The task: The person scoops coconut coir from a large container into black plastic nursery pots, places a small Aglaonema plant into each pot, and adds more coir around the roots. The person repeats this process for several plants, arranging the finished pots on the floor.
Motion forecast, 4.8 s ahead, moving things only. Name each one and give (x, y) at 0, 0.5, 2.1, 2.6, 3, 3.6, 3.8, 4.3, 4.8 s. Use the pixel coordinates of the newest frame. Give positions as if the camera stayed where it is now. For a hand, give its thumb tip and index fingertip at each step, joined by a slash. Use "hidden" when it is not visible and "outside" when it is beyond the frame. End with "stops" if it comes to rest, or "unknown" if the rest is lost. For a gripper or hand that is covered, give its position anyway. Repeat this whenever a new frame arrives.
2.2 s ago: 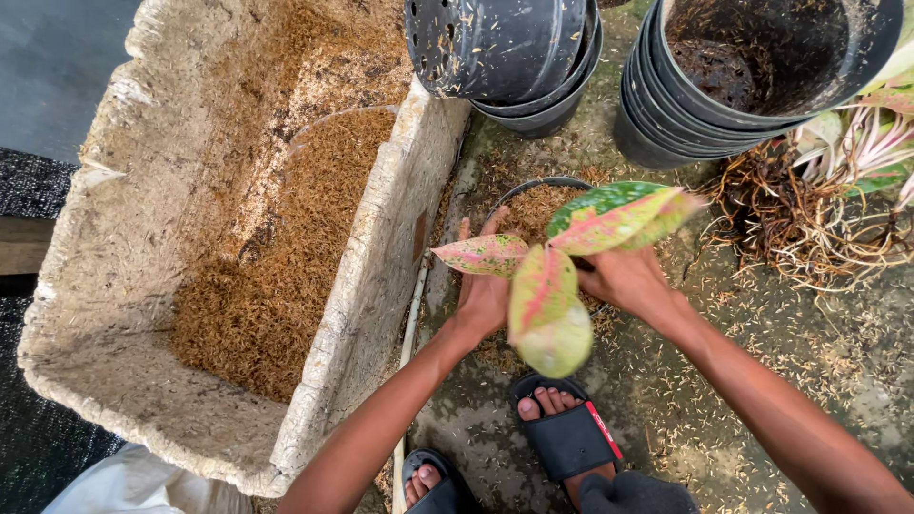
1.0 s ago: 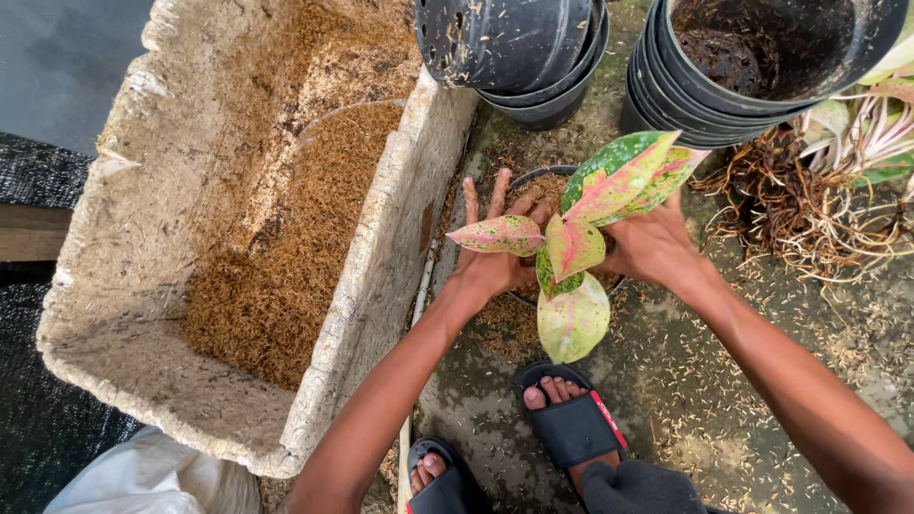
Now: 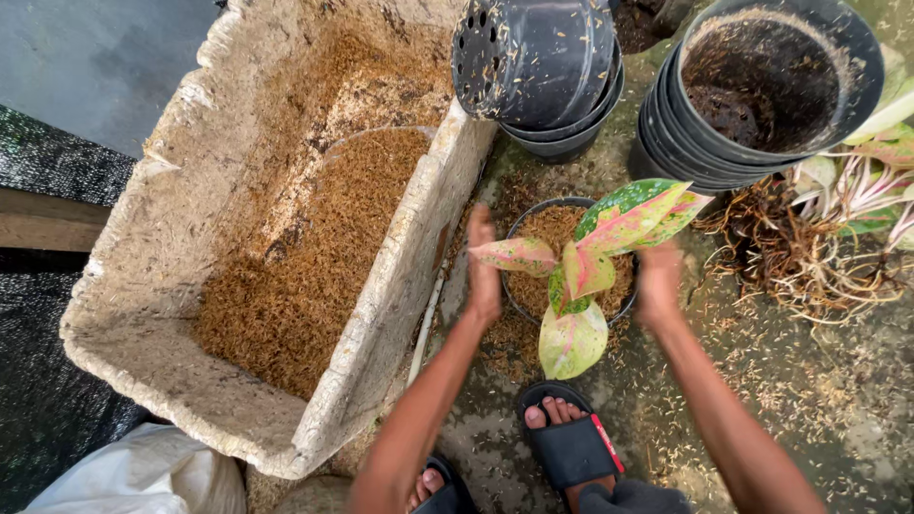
black pot with pink-green Aglaonema: (568, 263) (571, 280) (618, 264) (618, 264) (593, 277) (586, 289) (572, 288) (585, 285) (585, 274)
left hand: (501, 242)/(506, 225) (508, 250)/(516, 241) (373, 265)/(370, 265) (364, 350)/(360, 350) (335, 282)/(337, 270) (534, 290)/(545, 268) (361, 235)/(370, 225) (356, 356)/(362, 315) (309, 272)/(306, 255)
right hand: (633, 249)/(625, 239) (632, 258)/(615, 253) (693, 341)/(686, 338) (651, 336)/(679, 274) (595, 305)/(611, 263) (624, 274)/(638, 243) (618, 277)/(626, 249) (616, 267)/(623, 249) (605, 256)/(612, 246)

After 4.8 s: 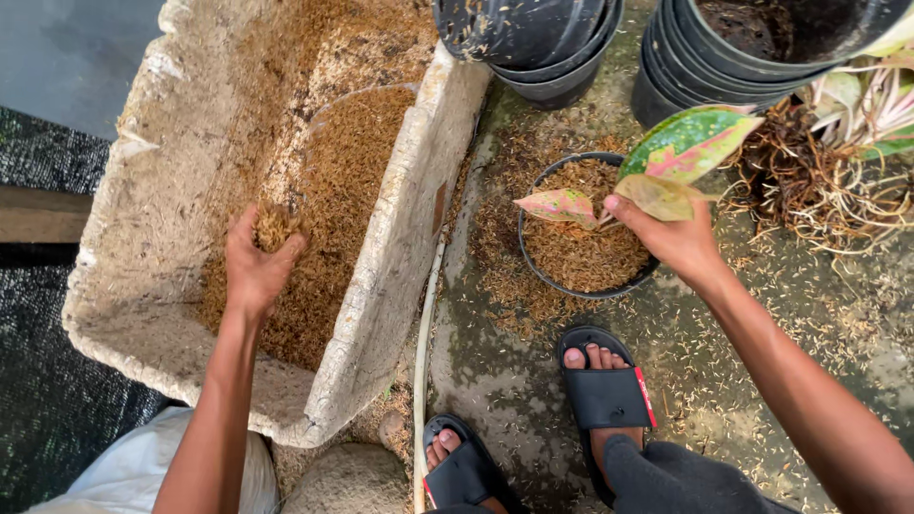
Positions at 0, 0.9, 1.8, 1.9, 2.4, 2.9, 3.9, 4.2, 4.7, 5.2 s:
left hand: (300, 239)/(294, 221) (547, 270)/(552, 242) (564, 214)/(583, 161) (594, 193)/(609, 138) (533, 222)/(551, 179) (562, 307)/(574, 258) (576, 213)/(572, 156) (597, 211)/(605, 178) (569, 216)/(576, 155) (599, 260)/(589, 188)
right hand: (611, 203)/(618, 193) (621, 256)/(627, 218) (647, 230)/(631, 205) (631, 213)/(617, 169) (610, 216)/(587, 169) (611, 321)/(608, 281) (619, 241)/(574, 202) (662, 211)/(653, 194) (625, 217)/(595, 186) (621, 259)/(623, 227)

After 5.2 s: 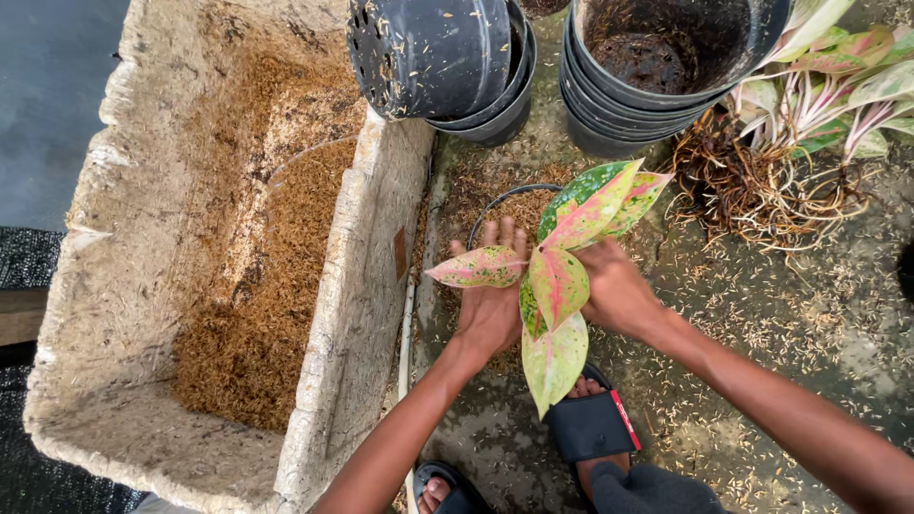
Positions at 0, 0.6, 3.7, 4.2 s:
black pot with pink-green Aglaonema: (537, 257) (537, 263) outside hidden
left hand: (544, 298)/(520, 233) (496, 253)/(477, 217) (415, 250)/(414, 238) (463, 279)/(470, 261)
right hand: (566, 294)/(562, 263) (585, 255)/(573, 244) outside outside

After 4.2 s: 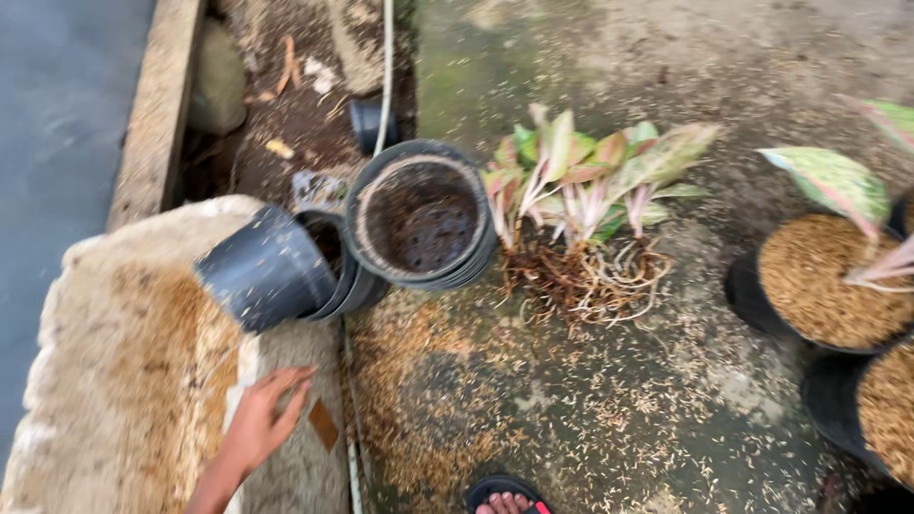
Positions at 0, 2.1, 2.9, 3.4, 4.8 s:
black plastic nursery pot: hidden hidden (359, 302) (319, 321) (320, 417)
stack of black plastic pots: (420, 217) (367, 198) (402, 215) (401, 213) (483, 146)
left hand: (303, 390)/(310, 371) (294, 458)/(300, 443) (359, 404)/(308, 362) outside/(169, 403) outside/(271, 471)
right hand: (877, 159)/(881, 156) (332, 262)/(346, 257) (396, 292)/(402, 284) (457, 202)/(444, 206) (478, 215)/(484, 214)

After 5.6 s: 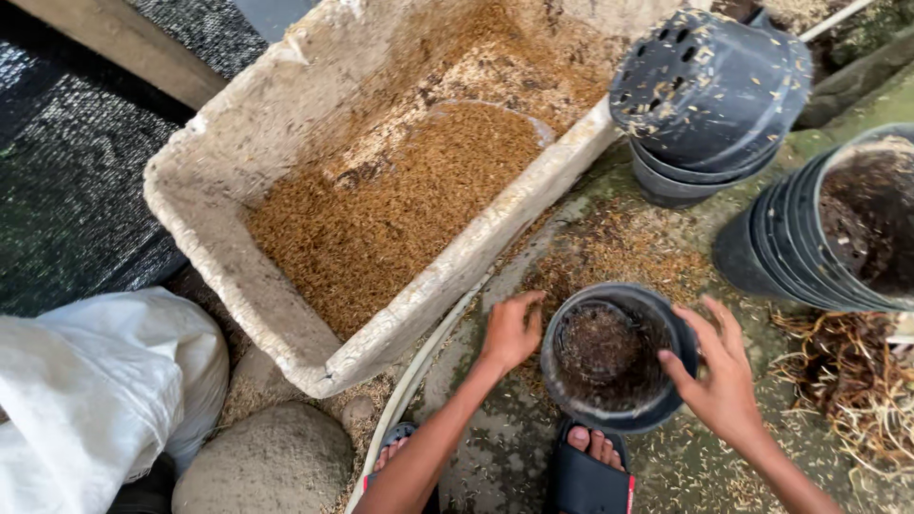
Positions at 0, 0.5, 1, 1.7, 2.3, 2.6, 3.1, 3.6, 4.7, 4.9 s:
black plastic nursery pot: (618, 356) (621, 329) (621, 329) (621, 329) (621, 329) (621, 329) (628, 322) stops
speckled Aglaonema plant with long roots: hidden hidden hidden hidden hidden hidden hidden outside outside (845, 362)
left hand: (540, 310)/(543, 288) (479, 176)/(474, 127) (457, 174)/(484, 157) (630, 337)/(697, 324) (635, 347)/(673, 357) (610, 351)/(635, 351) (622, 341)/(623, 339) (667, 358)/(678, 346) (686, 288)/(693, 282) (678, 274)/(683, 261)
right hand: (660, 353)/(674, 308) (680, 378)/(676, 360) (699, 504)/(694, 492) (727, 412)/(721, 399) (709, 390)/(716, 382) (704, 384)/(706, 379) (747, 376)/(745, 372) outside outside (764, 350)/(771, 341)

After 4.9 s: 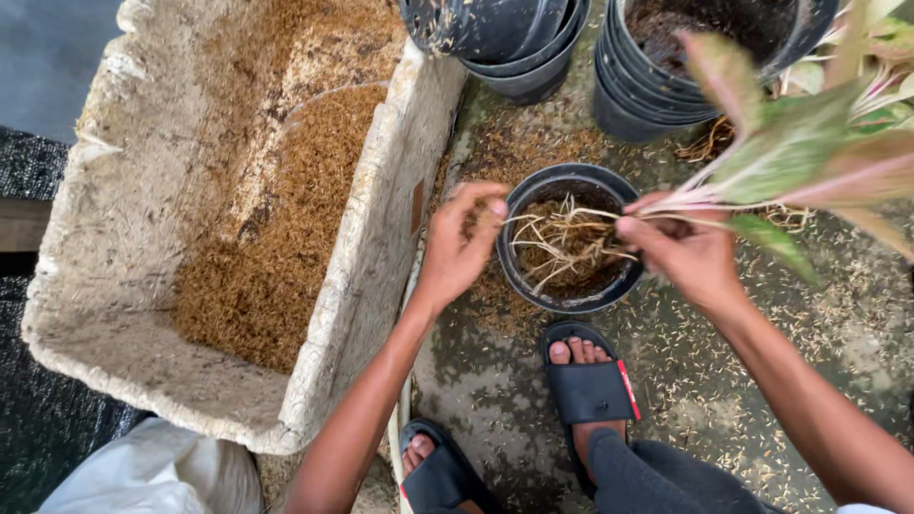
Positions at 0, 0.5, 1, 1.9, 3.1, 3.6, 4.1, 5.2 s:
speckled Aglaonema plant with long roots: (693, 200) (647, 208) (642, 222) (588, 257) (565, 264) (575, 224) (570, 209) (553, 255)
left hand: (502, 207)/(505, 190) (533, 270)/(551, 244) (579, 272)/(582, 222) (549, 270)/(561, 241) (320, 249)/(289, 222) (257, 221)/(251, 205) (504, 291)/(476, 248) (321, 308)/(305, 290)
right hand: (623, 228)/(628, 215) (581, 247)/(593, 225) (578, 255)/(579, 233) (589, 271)/(585, 235) (548, 271)/(543, 248) (542, 234)/(545, 218) (539, 220)/(539, 222) (542, 271)/(534, 246)

